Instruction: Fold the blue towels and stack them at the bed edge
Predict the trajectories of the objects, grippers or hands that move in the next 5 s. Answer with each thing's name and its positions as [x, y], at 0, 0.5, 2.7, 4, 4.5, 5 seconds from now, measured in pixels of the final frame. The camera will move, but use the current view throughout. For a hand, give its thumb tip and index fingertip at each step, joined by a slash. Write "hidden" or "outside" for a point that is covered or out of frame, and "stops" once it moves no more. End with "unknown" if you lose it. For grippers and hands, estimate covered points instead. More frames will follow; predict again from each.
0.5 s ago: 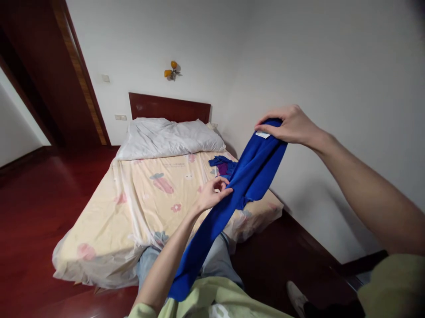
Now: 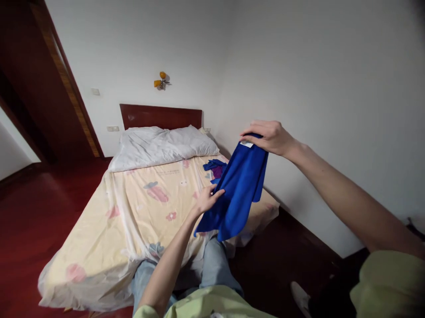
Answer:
blue towel: [238, 190] [236, 182] [167, 177] [172, 222] [173, 224] [174, 218]
left hand: [224, 191]/[222, 194] [164, 201]/[170, 196] [98, 187]/[94, 183] [127, 210]/[127, 211] unknown
right hand: [240, 139]/[239, 139] [274, 128]/[276, 128] [219, 170]/[222, 170] [207, 193]/[207, 191] stops

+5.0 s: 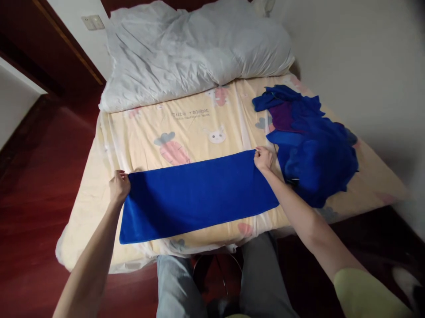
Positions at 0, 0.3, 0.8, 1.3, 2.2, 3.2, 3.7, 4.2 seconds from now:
blue towel: [198, 193] [196, 193] [202, 192] [202, 192] [202, 193] hidden hidden [269, 268]
left hand: [128, 174]/[127, 170] [146, 199]/[142, 186] [141, 234]/[130, 221] [178, 258]/[182, 240] [197, 161]/[196, 161] unknown
right hand: [255, 152]/[253, 148] [245, 178]/[242, 168] [269, 198]/[268, 184] [228, 250]/[226, 239] [206, 228]/[204, 231] unknown

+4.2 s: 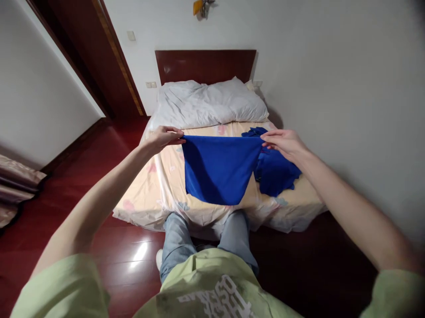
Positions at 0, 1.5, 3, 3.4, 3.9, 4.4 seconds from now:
blue towel: [220, 166] [209, 181] [208, 184] [210, 184] [210, 186] [202, 178]
right hand: [257, 136]/[263, 136] [230, 203]/[231, 201] [227, 165]/[226, 164] [224, 165]/[224, 164] [224, 163]/[226, 163] [216, 155]/[215, 153]

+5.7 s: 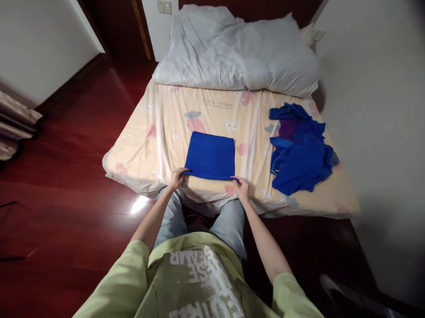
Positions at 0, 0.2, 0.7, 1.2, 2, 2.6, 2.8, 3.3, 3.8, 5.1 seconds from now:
blue towel: [211, 156] [212, 155] [213, 156] [212, 157] [210, 158] [210, 163] stops
left hand: [184, 174]/[190, 171] [187, 166]/[188, 166] [187, 165]/[188, 167] [187, 165]/[188, 167] [189, 175]/[194, 169] [182, 179]/[190, 173] [181, 178]/[187, 173] [185, 170]/[185, 171] stops

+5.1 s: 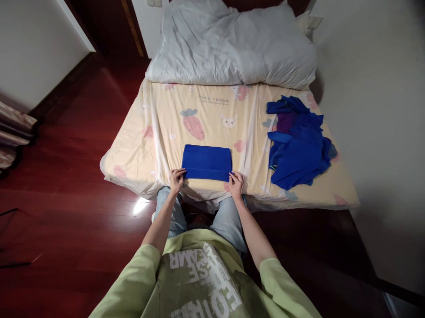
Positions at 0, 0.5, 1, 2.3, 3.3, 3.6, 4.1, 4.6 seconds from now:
left hand: [182, 172]/[187, 171] [184, 176]/[187, 169] [182, 169]/[182, 170] [181, 171]/[185, 171] [182, 171]/[183, 167] [181, 168]/[181, 171] [181, 163]/[180, 168] [181, 165]/[180, 162]

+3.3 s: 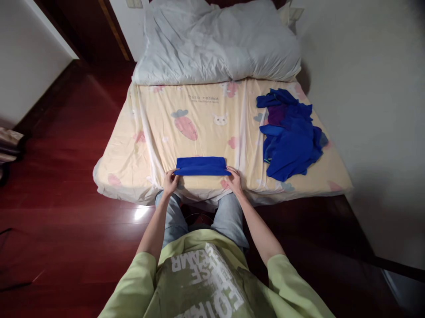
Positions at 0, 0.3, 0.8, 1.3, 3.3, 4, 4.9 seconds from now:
blue towel: [201, 166] [201, 171] [200, 170] [201, 171] [111, 156] [110, 151] [110, 151]
blue towel: [292, 151] [292, 151] [292, 151] [292, 151] [292, 151] [291, 141] outside
left hand: [178, 174]/[179, 170] [176, 171]/[177, 173] [176, 166]/[176, 171] [177, 168]/[175, 165] [110, 176]/[115, 168] unknown
right hand: [227, 176]/[224, 170] [227, 172]/[227, 176] [226, 169]/[225, 172] [225, 170]/[224, 172] [123, 137]/[115, 135] [278, 152]/[291, 149] unknown

